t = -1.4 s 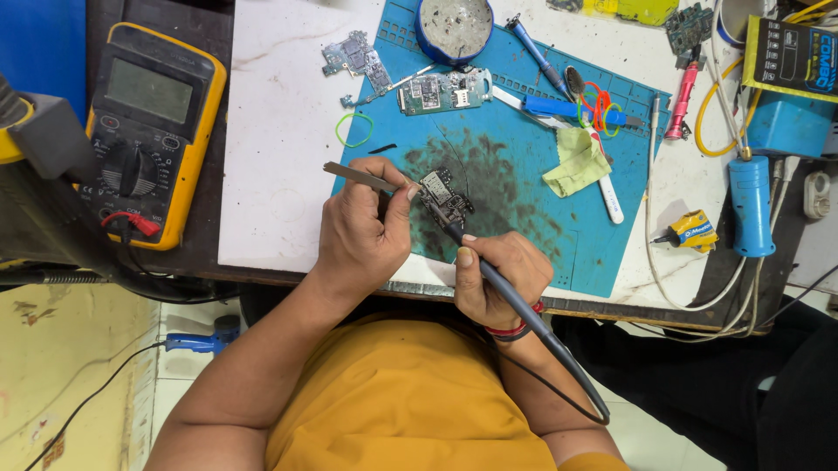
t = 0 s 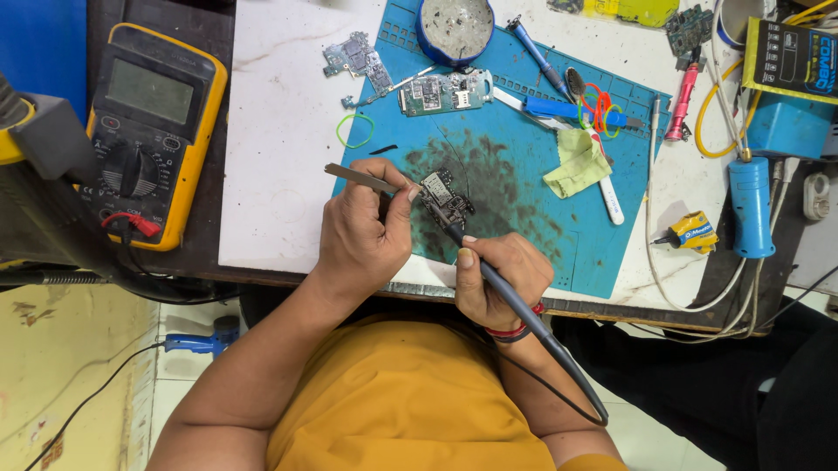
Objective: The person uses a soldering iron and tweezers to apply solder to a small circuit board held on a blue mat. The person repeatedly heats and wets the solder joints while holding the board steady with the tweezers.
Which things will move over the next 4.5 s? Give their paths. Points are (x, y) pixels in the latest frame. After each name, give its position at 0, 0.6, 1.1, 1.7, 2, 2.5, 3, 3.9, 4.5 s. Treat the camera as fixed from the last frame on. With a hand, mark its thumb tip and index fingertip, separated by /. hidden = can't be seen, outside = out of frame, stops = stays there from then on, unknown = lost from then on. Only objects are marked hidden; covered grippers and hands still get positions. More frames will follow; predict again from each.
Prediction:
grey-blue soldering iron: (501, 285) (506, 287) (462, 222) (502, 240) (493, 262) (499, 284) (498, 286) (495, 285) (490, 283)
right hand: (464, 243)/(471, 241) (475, 245)/(484, 237) (452, 214)/(445, 179) (471, 219)/(495, 186) (468, 238)/(486, 221) (475, 253)/(479, 250) stops

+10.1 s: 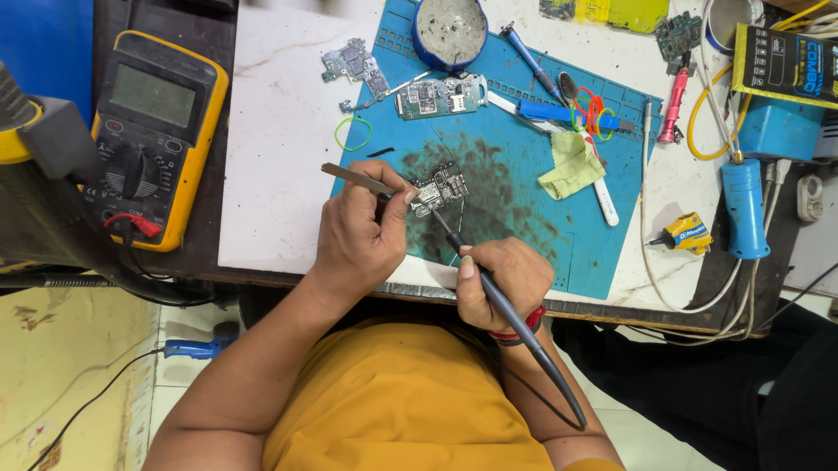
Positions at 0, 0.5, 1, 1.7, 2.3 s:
grey-blue soldering iron: (487, 284) (485, 281) (482, 278) (495, 282) (491, 252)
right hand: (466, 254)/(472, 252) (464, 254)/(468, 252) (463, 254)/(466, 250) (473, 253)/(477, 251) (471, 220)/(480, 200)

